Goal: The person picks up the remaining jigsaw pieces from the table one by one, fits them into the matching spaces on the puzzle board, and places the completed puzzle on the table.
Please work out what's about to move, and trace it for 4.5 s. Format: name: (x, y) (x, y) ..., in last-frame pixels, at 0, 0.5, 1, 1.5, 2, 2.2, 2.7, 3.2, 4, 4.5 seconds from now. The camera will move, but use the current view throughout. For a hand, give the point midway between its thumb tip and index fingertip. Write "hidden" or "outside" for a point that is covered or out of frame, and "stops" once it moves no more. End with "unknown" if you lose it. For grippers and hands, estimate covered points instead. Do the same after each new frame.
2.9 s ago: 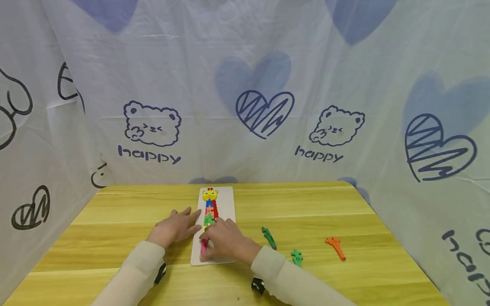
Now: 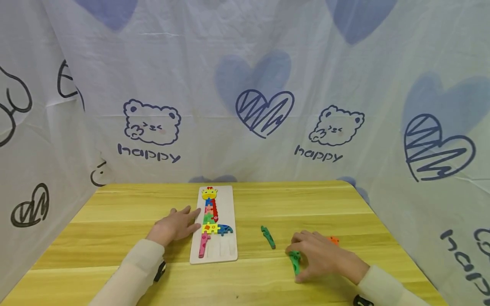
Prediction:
light green giraffe leg puzzle piece: (296, 262) (274, 252) (253, 244) (243, 240) (225, 239) (220, 241) (215, 243) stops
right hand: (284, 260) (266, 250) (247, 242) (235, 239) (219, 236) (214, 238) (208, 243) (206, 242) (205, 242) (212, 239)

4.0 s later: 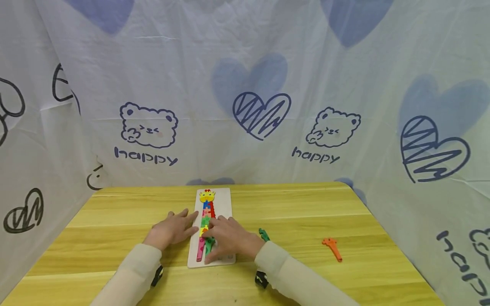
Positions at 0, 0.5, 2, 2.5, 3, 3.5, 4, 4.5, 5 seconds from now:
orange giraffe leg puzzle piece: (333, 247) (333, 247) (333, 247) (333, 247) (333, 247) (322, 242) (286, 235) (257, 237) (237, 242)
right hand: (202, 245) (209, 242) (291, 234) (313, 243) (321, 245) (312, 238) (279, 232) (250, 233) (231, 239)

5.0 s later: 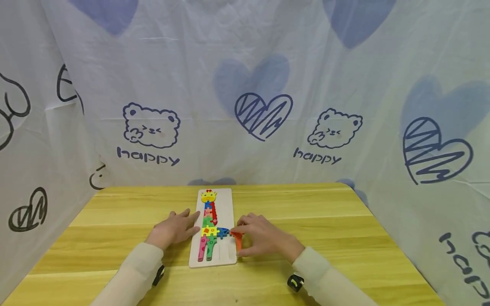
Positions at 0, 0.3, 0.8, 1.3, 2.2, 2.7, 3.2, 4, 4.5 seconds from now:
orange giraffe leg puzzle piece: (238, 242) (230, 244) (222, 246) stops
dark green giraffe leg puzzle piece: (267, 238) (267, 238) (267, 238) (267, 238) (267, 238) (267, 238) (268, 240) (262, 241) (247, 239)
right hand: (232, 239) (224, 241) (216, 243) (215, 243) (229, 238) (257, 238) (264, 238) (258, 239) (244, 237)

